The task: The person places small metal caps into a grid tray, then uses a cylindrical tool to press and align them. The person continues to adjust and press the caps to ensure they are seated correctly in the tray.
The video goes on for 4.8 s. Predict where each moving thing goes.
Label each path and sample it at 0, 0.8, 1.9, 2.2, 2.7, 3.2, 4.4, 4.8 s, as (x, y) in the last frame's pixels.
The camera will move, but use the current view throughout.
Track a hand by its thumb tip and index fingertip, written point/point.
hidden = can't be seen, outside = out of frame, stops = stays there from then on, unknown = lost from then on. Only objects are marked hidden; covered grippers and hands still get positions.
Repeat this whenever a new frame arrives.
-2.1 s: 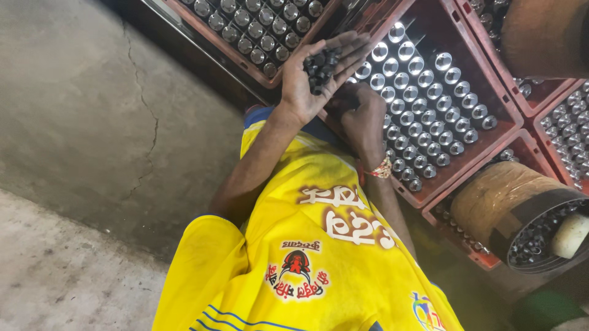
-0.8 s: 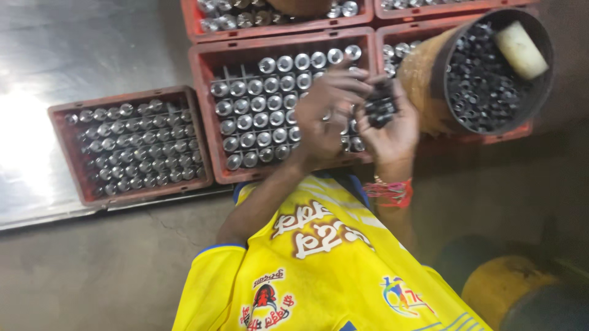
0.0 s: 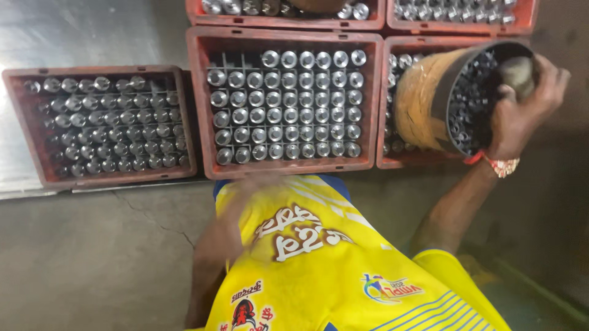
cream cylindrical pressing tool: (517, 77) (325, 77) (288, 36) (278, 52) (347, 50) (338, 58) (368, 29) (378, 35)
left hand: (265, 240)/(270, 204) (226, 148)/(198, 129) (211, 139)/(192, 123) (211, 136)/(187, 118) (210, 127)/(191, 120) (209, 120)/(198, 126) (211, 107)/(199, 110) (212, 110)/(201, 113)
right hand: (511, 96)/(533, 66) (326, 82)/(332, 62) (273, 38)/(287, 7) (267, 51)/(279, 16) (339, 47)/(345, 34) (337, 47)/(346, 30) (358, 39)/(369, 16) (366, 34)/(384, 14)

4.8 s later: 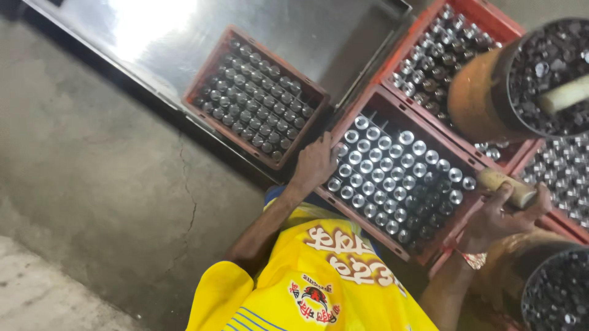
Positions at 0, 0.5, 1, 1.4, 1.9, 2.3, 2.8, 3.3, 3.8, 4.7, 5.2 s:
cream cylindrical pressing tool: (506, 188) (476, 189) (506, 198) (522, 207) (494, 218) (476, 214) (506, 214) (425, 178) (454, 169) (375, 131) (388, 127)
right hand: (499, 182)/(525, 179) (492, 190)/(517, 182) (509, 197)/(542, 192) (522, 203)/(552, 202) (502, 214)/(529, 216) (505, 219)/(521, 214) (485, 203)/(504, 202) (445, 180)/(461, 175) (438, 167)/(454, 159) (383, 123)/(398, 113) (381, 125)/(390, 119)

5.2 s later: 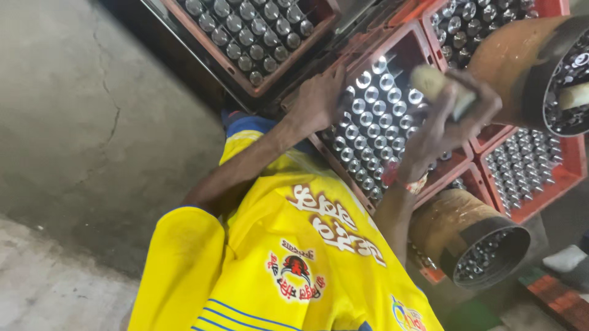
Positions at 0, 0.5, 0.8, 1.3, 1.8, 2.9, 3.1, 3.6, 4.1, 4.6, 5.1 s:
cream cylindrical pressing tool: (442, 90) (383, 104) (393, 115) (458, 156) (419, 156) (435, 185) (479, 211) (421, 199) (439, 200) (434, 195) (399, 157)
right hand: (434, 86)/(448, 81) (394, 103)/(408, 94) (410, 119)/(424, 112) (442, 149)/(462, 148) (446, 162)/(459, 161) (450, 189)/(474, 193) (473, 206)/(483, 207) (435, 200)/(449, 206) (435, 194)/(449, 197) (439, 191)/(453, 194) (400, 157)/(411, 152)

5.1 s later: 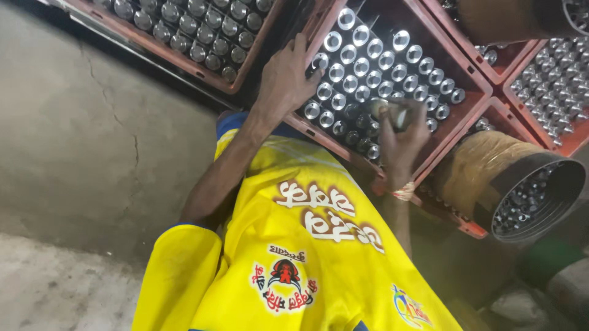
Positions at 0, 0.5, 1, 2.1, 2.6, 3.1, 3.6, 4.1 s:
cream cylindrical pressing tool: (389, 113) (418, 98) (384, 94) (356, 110) (351, 108) (409, 144) (382, 140) (436, 168)
left hand: (323, 71)/(303, 40) (321, 73)/(302, 41) (303, 101)/(285, 57) (302, 99)/(285, 57) (305, 93)/(288, 61) (307, 91)/(290, 60) (309, 90)/(293, 63) (308, 90)/(293, 68)
right hand: (392, 113)/(400, 104) (396, 95)/(416, 83) (355, 88)/(370, 79) (343, 94)/(358, 79) (366, 114)/(383, 99) (374, 133)/(397, 120) (433, 158)/(442, 149) (428, 160)/(450, 158)

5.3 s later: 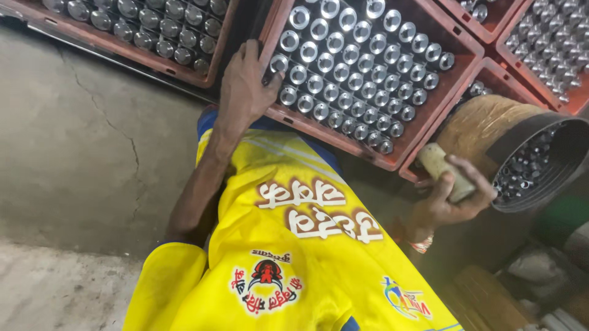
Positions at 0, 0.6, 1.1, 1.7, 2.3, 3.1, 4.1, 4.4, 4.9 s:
cream cylindrical pressing tool: (446, 172) (407, 156) (437, 176) (370, 141) (382, 138) (328, 121) (318, 121) (360, 142) (429, 165)
left hand: (281, 74)/(260, 52) (282, 72)/(261, 47) (281, 73)/(260, 49) (281, 73)/(258, 46) (282, 70)/(259, 41) (267, 51)/(262, 42) (283, 46)/(265, 39) (280, 44)/(262, 40) (280, 43)/(264, 45)
right hand: (426, 158)/(445, 155) (397, 152)/(413, 151) (393, 155)/(415, 147) (376, 139)/(392, 128) (337, 130)/(352, 114) (312, 116)/(330, 97) (311, 115)/(320, 100) (359, 139)/(377, 130) (420, 156)/(443, 150)

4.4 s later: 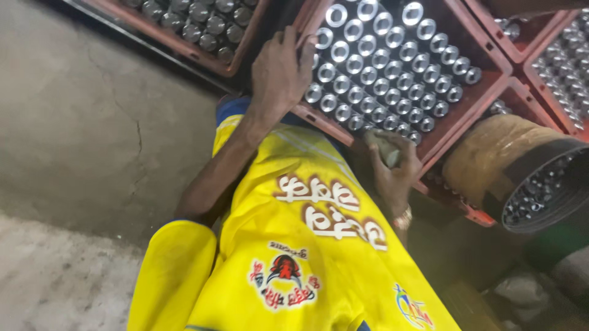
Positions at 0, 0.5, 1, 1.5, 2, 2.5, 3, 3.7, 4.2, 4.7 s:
cream cylindrical pressing tool: (382, 149) (450, 179) (437, 155) (426, 134) (433, 134) (365, 99) (368, 81) (336, 71) (449, 133) (473, 129)
right hand: (382, 145)/(401, 138) (441, 169)/(465, 165) (443, 150)/(459, 147) (418, 128)/(442, 122) (415, 126)/(441, 116) (368, 97)/(393, 80) (356, 75)/(379, 60) (335, 65)/(349, 53) (454, 121)/(482, 123) (464, 116)/(487, 117)

